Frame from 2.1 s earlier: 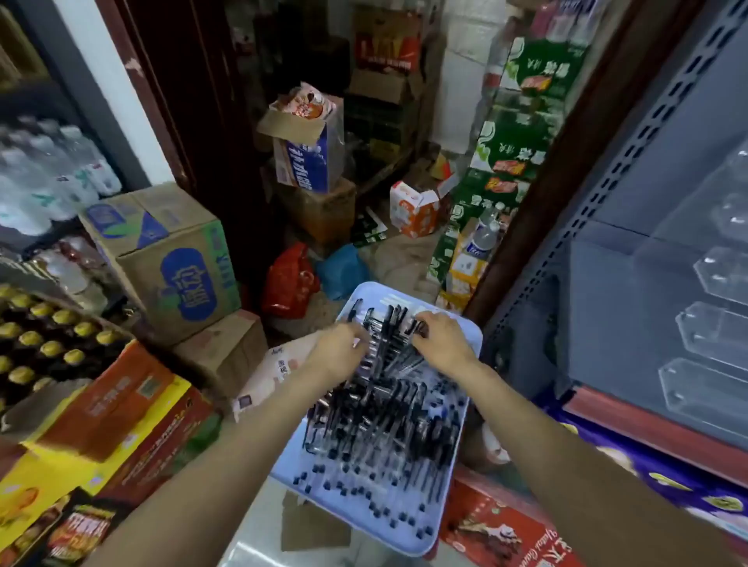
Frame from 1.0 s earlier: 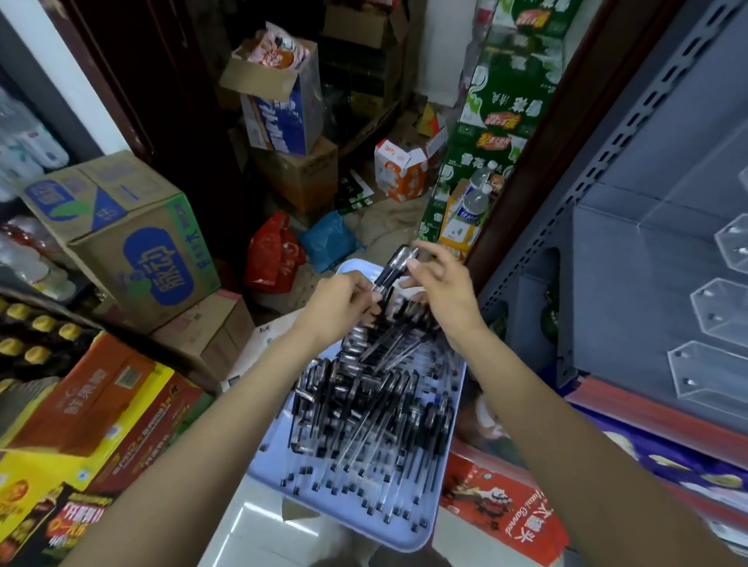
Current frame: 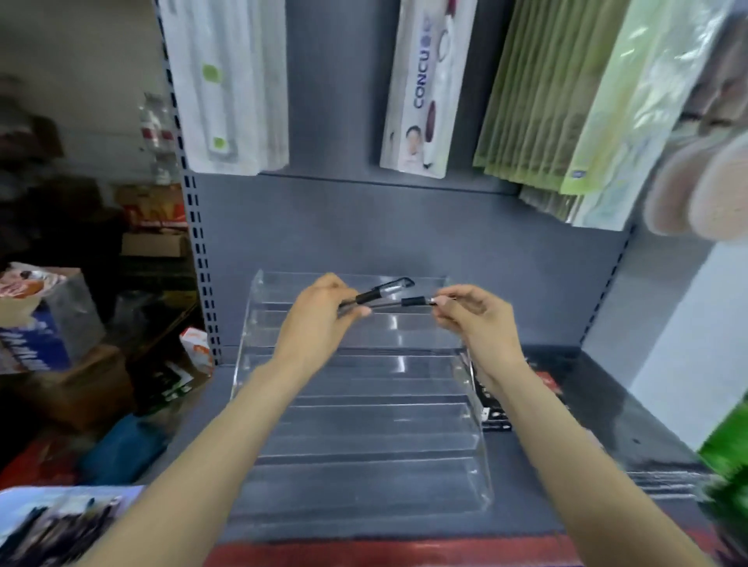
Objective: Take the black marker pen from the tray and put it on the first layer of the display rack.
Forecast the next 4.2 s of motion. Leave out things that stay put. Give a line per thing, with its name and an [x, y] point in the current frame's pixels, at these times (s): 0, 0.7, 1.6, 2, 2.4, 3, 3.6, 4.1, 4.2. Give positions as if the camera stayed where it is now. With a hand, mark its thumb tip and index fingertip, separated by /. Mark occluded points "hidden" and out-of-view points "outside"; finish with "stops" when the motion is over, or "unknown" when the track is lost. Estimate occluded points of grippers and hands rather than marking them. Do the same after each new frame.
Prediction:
black marker pen: [407, 303] [419, 287] [419, 287] [419, 287] [419, 287] hidden hidden hidden hidden
black marker pen: [375, 293] [389, 269] [394, 272] [408, 261] [412, 285] stops
left hand: [368, 305]/[362, 302] [390, 285]/[381, 278] [389, 286]/[373, 274] [413, 259]/[401, 263] [404, 281]/[408, 277] [408, 291]/[407, 283] [409, 280]/[408, 279] [310, 316]/[315, 319] [247, 344]/[252, 347]
right hand: [437, 302]/[435, 296] [447, 295]/[446, 278] [448, 294]/[449, 279] [448, 294]/[449, 280] [448, 293]/[450, 278] [449, 296]/[450, 280] [448, 295]/[451, 279] [352, 329]/[340, 323] [295, 349]/[281, 346]

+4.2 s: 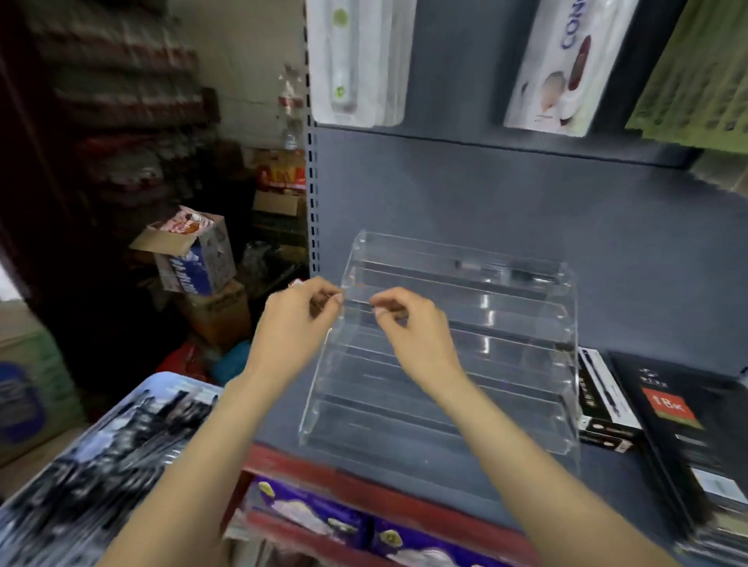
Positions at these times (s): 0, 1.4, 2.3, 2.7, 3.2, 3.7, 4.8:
black marker pen: hidden hidden [153, 350] [297, 315] [493, 290] [524, 273] [524, 273]
black marker pen: hidden hidden [142, 344] [279, 287] [472, 271] [498, 248] [504, 257]
left hand: [337, 294]/[342, 298] [147, 446]/[124, 452] [119, 366]/[112, 370] [252, 309]/[252, 307] [470, 284]/[460, 284] [490, 260]/[480, 258] [498, 248]/[509, 249]
right hand: [380, 307]/[367, 302] [175, 429]/[197, 404] [153, 335]/[160, 326] [309, 307]/[307, 307] [533, 283]/[536, 273] [551, 298]/[556, 276] [560, 297]/[566, 274]

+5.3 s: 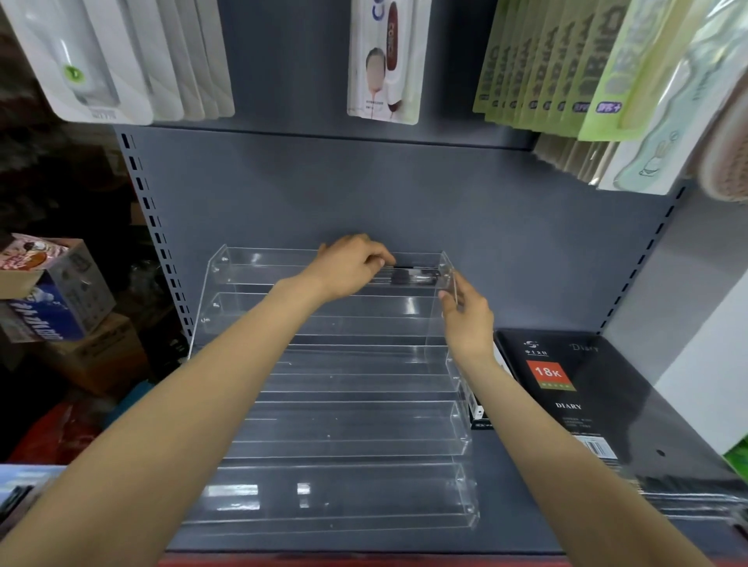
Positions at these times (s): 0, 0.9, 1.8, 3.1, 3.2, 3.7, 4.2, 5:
black marker pen: hidden hidden hidden hidden hidden outside [234, 281] [283, 262]
black marker pen: hidden hidden hidden hidden hidden outside [174, 257] [215, 250]
left hand: [382, 255]/[394, 260] [388, 270]/[387, 273] outside outside outside outside [172, 277]/[173, 289] [194, 258]/[204, 253]
right hand: [444, 290]/[447, 263] [446, 282]/[444, 263] outside [41, 546]/[16, 565] [36, 541]/[10, 562] outside [271, 269]/[265, 269] [307, 261]/[307, 256]

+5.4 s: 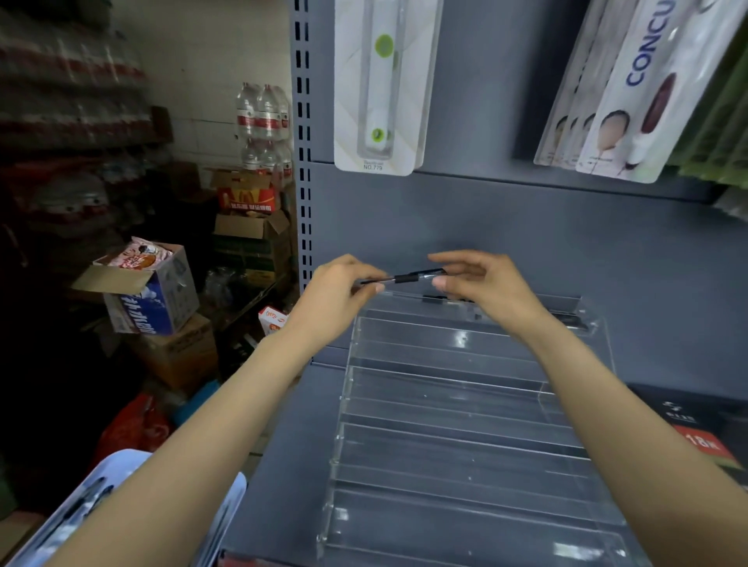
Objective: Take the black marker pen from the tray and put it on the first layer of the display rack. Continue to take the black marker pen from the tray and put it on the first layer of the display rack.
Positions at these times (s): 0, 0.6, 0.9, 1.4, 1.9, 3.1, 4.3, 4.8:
black marker pen: [401, 278] [427, 293] [425, 298] hidden hidden hidden hidden hidden
black marker pen: hidden hidden hidden hidden hidden [131, 516] [94, 500] [194, 384]
black marker pen: hidden hidden hidden hidden hidden hidden [59, 495] [188, 386]
left hand: [380, 281]/[390, 268] [366, 300]/[365, 282] [366, 301]/[364, 282] [349, 310]/[347, 295] [77, 517]/[92, 510] outside/[81, 531] [85, 495]/[100, 514] [182, 416]/[172, 437]
right hand: [434, 284]/[429, 261] [454, 292]/[454, 285] [449, 299]/[449, 293] [398, 296]/[391, 290] [102, 525]/[95, 517] [151, 530]/[155, 548] [87, 536]/[89, 539] [193, 385]/[217, 360]

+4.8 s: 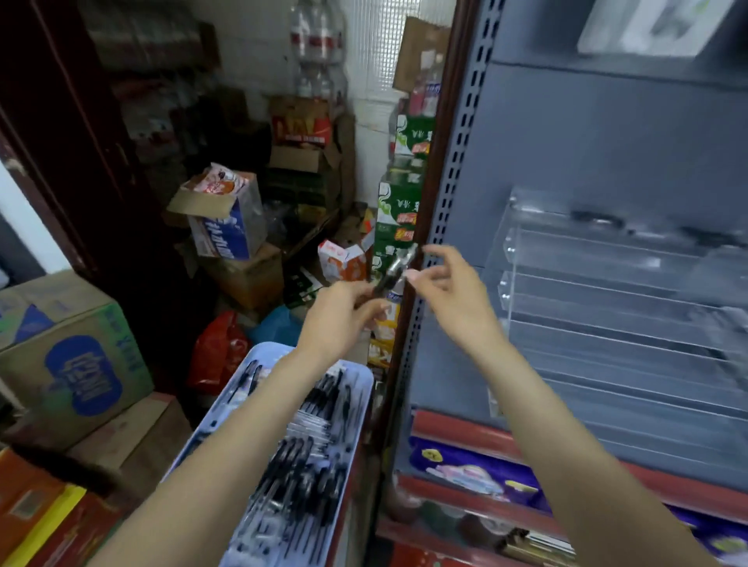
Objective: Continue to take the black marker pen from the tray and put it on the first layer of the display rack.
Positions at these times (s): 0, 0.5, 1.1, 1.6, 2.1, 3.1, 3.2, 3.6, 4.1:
black marker pen: [401, 269] [593, 221] [588, 205] [582, 213] [617, 213] hidden hidden hidden hidden
black marker pen: [389, 272] [538, 215] [532, 201] [533, 201] [586, 201] [581, 211] [583, 211] [587, 212] [589, 213]
left hand: [386, 296]/[377, 313] [541, 223]/[538, 213] [532, 206]/[527, 192] [534, 206]/[527, 192] [587, 203]/[588, 185] [528, 216]/[515, 202] [529, 217]/[515, 201] [526, 218]/[521, 192] [528, 222]/[521, 194]
right hand: [407, 268]/[415, 251] [628, 218]/[643, 212] [625, 196]/[627, 198] [615, 206]/[612, 212] [616, 192]/[610, 195] [614, 200]/[599, 204] [610, 200]/[595, 208] [609, 196]/[602, 214] [603, 201]/[597, 220]

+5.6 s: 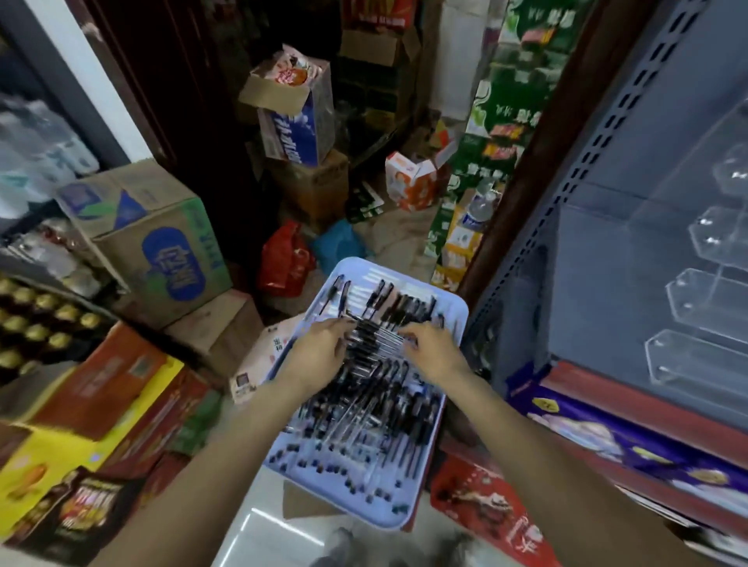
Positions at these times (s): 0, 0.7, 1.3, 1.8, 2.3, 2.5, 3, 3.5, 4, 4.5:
black marker pen: hidden [375, 314] [545, 162] outside outside outside outside outside hidden hidden
black marker pen: hidden hidden [530, 156] outside outside outside outside outside outside outside
left hand: [345, 337]/[355, 319] [344, 328]/[353, 316] [531, 202]/[522, 226] outside outside outside outside outside outside outside
right hand: [401, 344]/[398, 332] [403, 332]/[400, 335] [547, 216]/[553, 212] outside outside outside outside outside outside outside

